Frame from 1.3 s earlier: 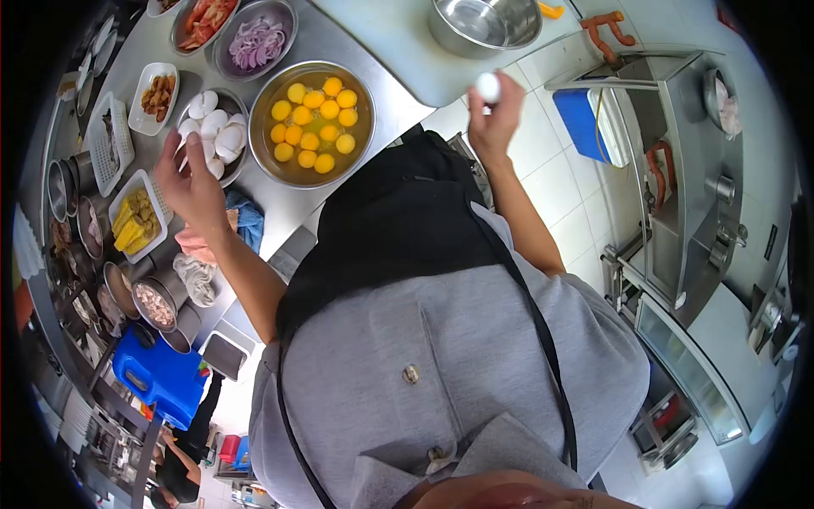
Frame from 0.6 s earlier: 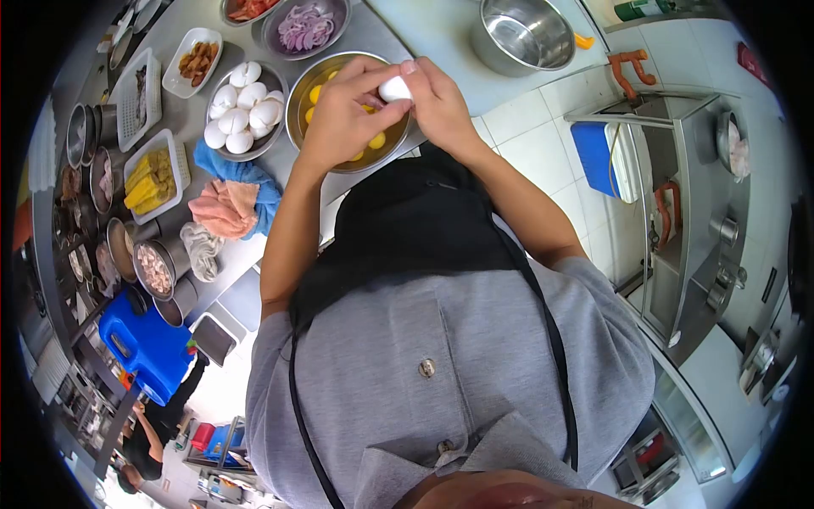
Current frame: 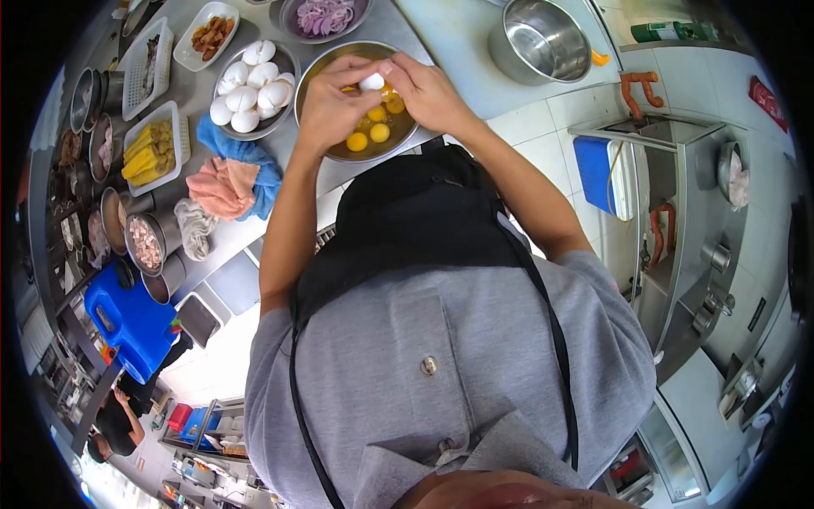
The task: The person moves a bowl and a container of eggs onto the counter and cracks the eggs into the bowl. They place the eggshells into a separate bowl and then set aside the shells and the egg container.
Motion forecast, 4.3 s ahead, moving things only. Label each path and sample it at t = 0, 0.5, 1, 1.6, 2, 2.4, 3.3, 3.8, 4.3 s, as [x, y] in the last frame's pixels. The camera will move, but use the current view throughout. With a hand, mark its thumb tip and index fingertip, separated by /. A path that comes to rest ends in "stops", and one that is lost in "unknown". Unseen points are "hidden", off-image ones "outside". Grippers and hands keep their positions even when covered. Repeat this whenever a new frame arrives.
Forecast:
white egg: [373, 81] [349, 87] [242, 57] [242, 57] [182, 214] [240, 298] hidden hidden hidden
shallow steel eggshell bowl: [256, 89] [256, 89] [256, 89] [244, 89] [207, 227] [261, 309] [253, 292] [233, 309] [262, 104]
pile of white eggshells: [252, 87] [252, 87] [252, 87] [243, 92] [210, 226] [264, 310] [251, 268] hidden hidden
left hand: [377, 88]/[384, 60] [365, 98]/[359, 69] [268, 116]/[233, 107] [241, 128]/[244, 127] [222, 268]/[223, 257] [275, 324]/[277, 319] [233, 299]/[236, 300] [241, 326]/[248, 323] [223, 158]/[225, 162]
right hand: [387, 60]/[393, 67] [343, 61]/[351, 38] [371, 44]/[365, 37] [416, 47]/[409, 43] [406, 43]/[398, 38] [378, 39]/[374, 30] [429, 70]/[430, 63] [450, 75]/[446, 66] [510, 80]/[508, 62]

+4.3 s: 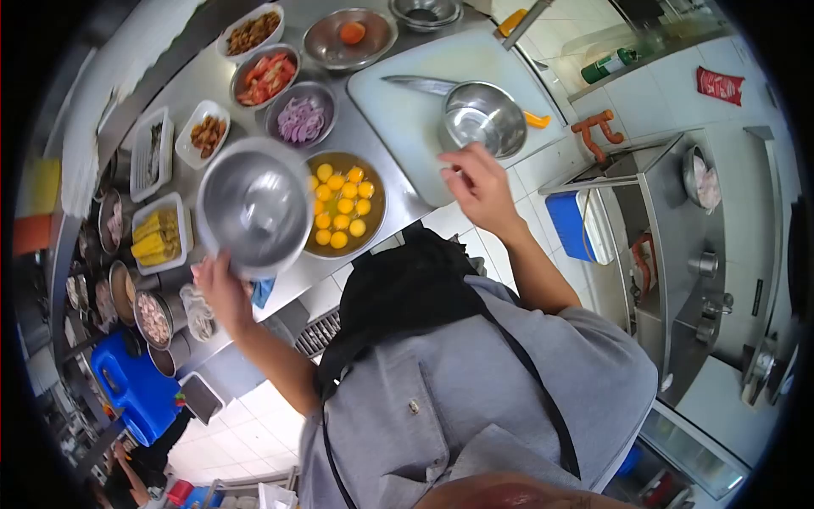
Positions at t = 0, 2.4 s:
right hand: [447, 173]/[443, 158] [99, 183]/[64, 186]

